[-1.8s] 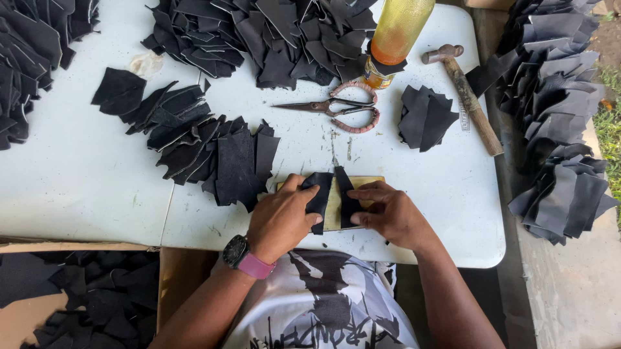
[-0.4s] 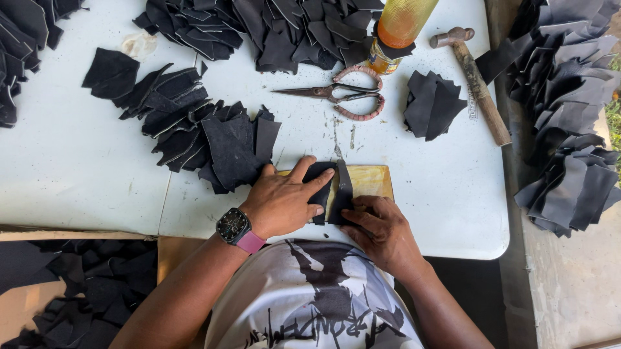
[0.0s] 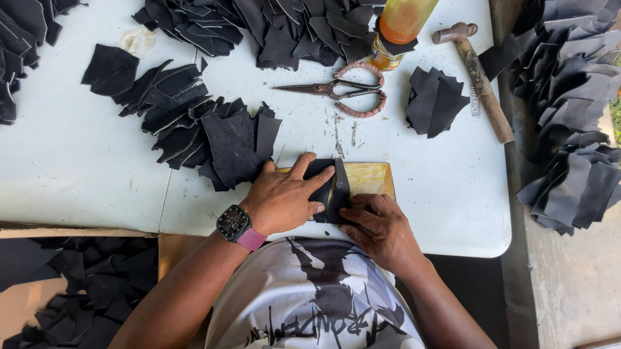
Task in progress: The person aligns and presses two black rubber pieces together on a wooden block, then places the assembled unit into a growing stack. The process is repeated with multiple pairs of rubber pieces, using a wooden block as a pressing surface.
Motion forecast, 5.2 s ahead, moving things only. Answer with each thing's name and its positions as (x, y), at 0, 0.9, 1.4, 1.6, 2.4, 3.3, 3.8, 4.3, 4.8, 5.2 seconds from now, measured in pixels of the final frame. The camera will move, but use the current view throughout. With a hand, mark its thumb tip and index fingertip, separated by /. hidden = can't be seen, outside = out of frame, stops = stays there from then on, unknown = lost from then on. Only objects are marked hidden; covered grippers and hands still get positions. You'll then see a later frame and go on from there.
wide black rubber piece: (318, 187) (325, 173) (329, 155) (328, 151) (339, 166) (338, 154) (341, 154) (330, 143) stops
tapered black rubber piece: (339, 193) (344, 186) (353, 161) (352, 159) (357, 156) (360, 158) (362, 184) (362, 160) (355, 153) (355, 156)
left hand: (320, 209)/(328, 171) (324, 185)/(317, 154) (335, 190)/(330, 138) (337, 195)/(327, 129) (336, 185)/(327, 120) (336, 177)/(347, 144) (338, 178)/(338, 145) (337, 173)/(338, 145) (332, 172)/(333, 146) (335, 172)/(333, 150)
right hand: (343, 233)/(343, 213) (355, 218)/(371, 160) (353, 175)/(352, 171) (353, 171)/(353, 164) (353, 185)/(353, 170) (343, 191)/(350, 169) (361, 178)/(379, 177) (351, 178)/(356, 167) (349, 175)/(357, 168) (348, 177)/(357, 172)

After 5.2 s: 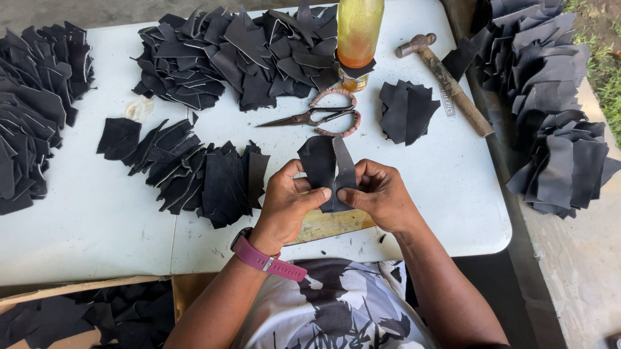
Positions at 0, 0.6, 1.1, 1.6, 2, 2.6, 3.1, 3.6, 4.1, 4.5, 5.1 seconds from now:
wide black rubber piece: (318, 168) (318, 188) (316, 187) (317, 185) (318, 183) (319, 196) (317, 196) (317, 196) (325, 203) (320, 203) (320, 208)
tapered black rubber piece: (344, 173) (351, 196) (346, 192) (345, 192) (344, 192) (343, 200) (341, 200) (342, 200) (346, 206) (341, 204) (343, 212)
left hand: (327, 192)/(322, 171) (323, 188)/(321, 173) (324, 190)/(321, 169) (328, 188)/(321, 168) (330, 186)/(323, 168) (328, 181)/(325, 174) (326, 177)/(320, 172) (327, 174)/(318, 171) (331, 181)/(320, 180) (327, 177)/(330, 171) (326, 174)/(329, 168)
right hand: (341, 194)/(349, 188) (339, 192)/(349, 191) (342, 189)/(346, 187) (341, 190)/(348, 190) (341, 190)/(348, 192) (341, 186)/(348, 186) (340, 187)/(346, 184) (340, 183)/(346, 180) (341, 187)/(351, 191) (344, 190)/(344, 179) (349, 179)/(347, 175)

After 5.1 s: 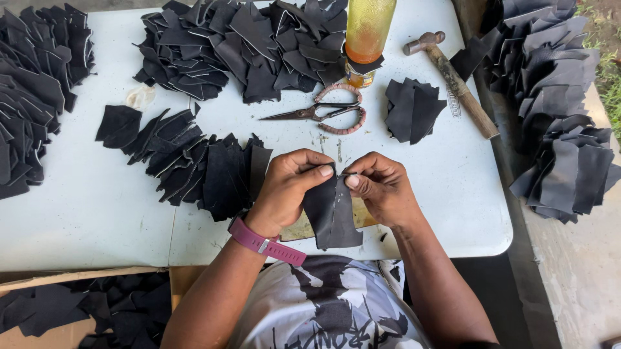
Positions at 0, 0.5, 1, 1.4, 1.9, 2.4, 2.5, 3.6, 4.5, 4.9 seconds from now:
wide black rubber piece: (321, 205) (321, 205) (324, 205) (325, 209) (321, 209) (338, 189) (335, 186) (328, 184) stops
tapered black rubber piece: (344, 209) (342, 207) (345, 206) (346, 209) (339, 210) (350, 199) (348, 194) (341, 187) stops
left hand: (329, 170)/(331, 164) (331, 172)/(332, 167) (332, 175)/(332, 168) (333, 180)/(335, 174) (330, 192)/(328, 173) (334, 181)/(331, 164) (336, 193)/(331, 165) (331, 197)/(328, 165) stops
right hand: (351, 177)/(350, 172) (348, 178)/(348, 173) (347, 175)/(347, 175) (345, 178)/(347, 180) (345, 196)/(347, 189) (358, 195)/(360, 173) (350, 220)/(350, 192) (336, 205)/(342, 173) (339, 209)/(338, 179) (343, 221)/(343, 190)

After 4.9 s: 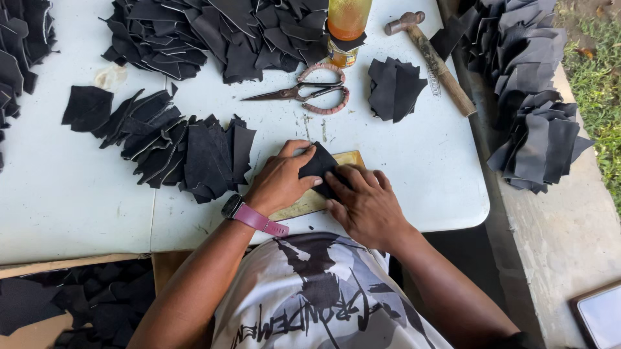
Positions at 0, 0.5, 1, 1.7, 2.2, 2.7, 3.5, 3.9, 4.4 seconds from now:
wide black rubber piece: (314, 169) (315, 169) (310, 165) (324, 165) (326, 170) (384, 95) (392, 90) stops
tapered black rubber piece: (330, 171) (330, 170) (325, 165) (350, 169) (351, 172) (404, 98) (409, 92) stops
wedge-shaped black rubber piece: (243, 149) (243, 149) (243, 149) (243, 149) (243, 149) (243, 149) (243, 149) (263, 136) (259, 148)
left hand: (317, 182)/(312, 150) (316, 182)/(310, 151) (317, 182)/(301, 148) (329, 170)/(323, 133) (329, 167)/(322, 137) (330, 163)/(316, 135) (222, 151)/(216, 136) (227, 168)/(218, 142) (235, 148)/(216, 124)
right hand: (329, 203)/(328, 173) (327, 203)/(330, 170) (319, 193)/(326, 159) (347, 168)/(343, 160) (346, 168)/(345, 170) (404, 95)/(409, 98) (260, 150)/(273, 134) (283, 144)/(276, 119) (286, 153)/(273, 140)

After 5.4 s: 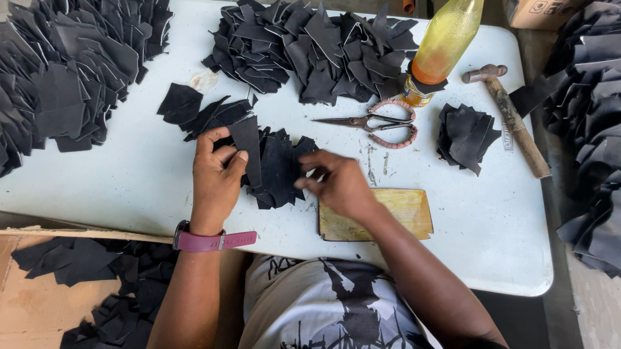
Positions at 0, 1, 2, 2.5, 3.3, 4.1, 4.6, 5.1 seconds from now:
wedge-shaped black rubber piece: (246, 145) (285, 168) (355, 200) (369, 210) (368, 218) (362, 210) stops
tapered black rubber piece: (306, 155) (335, 150) (376, 209) (389, 223) (387, 230) (377, 225) stops
left hand: (246, 154)/(229, 132) (277, 169)/(270, 161) (350, 201)/(342, 178) (365, 217)/(362, 186) (362, 222)/(362, 192) (356, 214)/(354, 186) stops
right hand: (299, 184)/(303, 161) (342, 160)/(337, 150) (389, 213)/(389, 205) (401, 226)/(405, 213) (393, 260)/(396, 234) (384, 254)/(390, 225) (389, 259)/(400, 217) (389, 259)/(399, 219)

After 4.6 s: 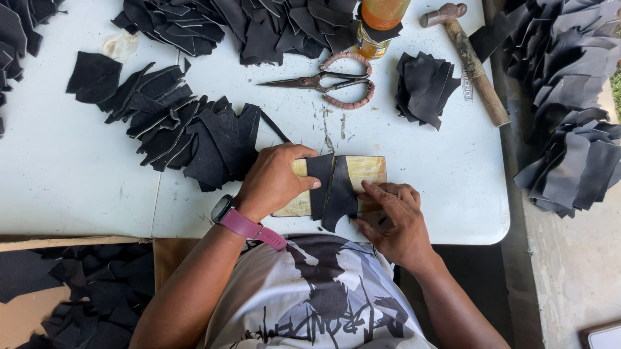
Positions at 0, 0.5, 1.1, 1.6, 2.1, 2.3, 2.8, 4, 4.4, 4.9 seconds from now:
wedge-shaped black rubber piece: (319, 181) (319, 183) (318, 183) (317, 184) (317, 185) (316, 185) (316, 185) (338, 153) (344, 160) (340, 153)
tapered black rubber piece: (340, 195) (339, 195) (337, 197) (336, 197) (336, 196) (336, 196) (334, 196) (362, 168) (364, 177) (364, 166)
left hand: (316, 184)/(313, 156) (316, 186)/(313, 156) (313, 185)/(313, 157) (312, 184)/(313, 157) (312, 185)/(313, 157) (312, 185)/(313, 157) (312, 185)/(312, 156) (336, 192)/(338, 161) (337, 197)/(346, 168) (340, 184)/(339, 153)
right hand: (357, 226)/(364, 183) (357, 225)/(363, 185) (354, 228)/(360, 189) (353, 228)/(359, 189) (353, 228)/(359, 190) (352, 228)/(358, 190) (351, 227)/(354, 191) (354, 193)/(349, 170) (359, 202)/(346, 182) (354, 190)/(350, 175)

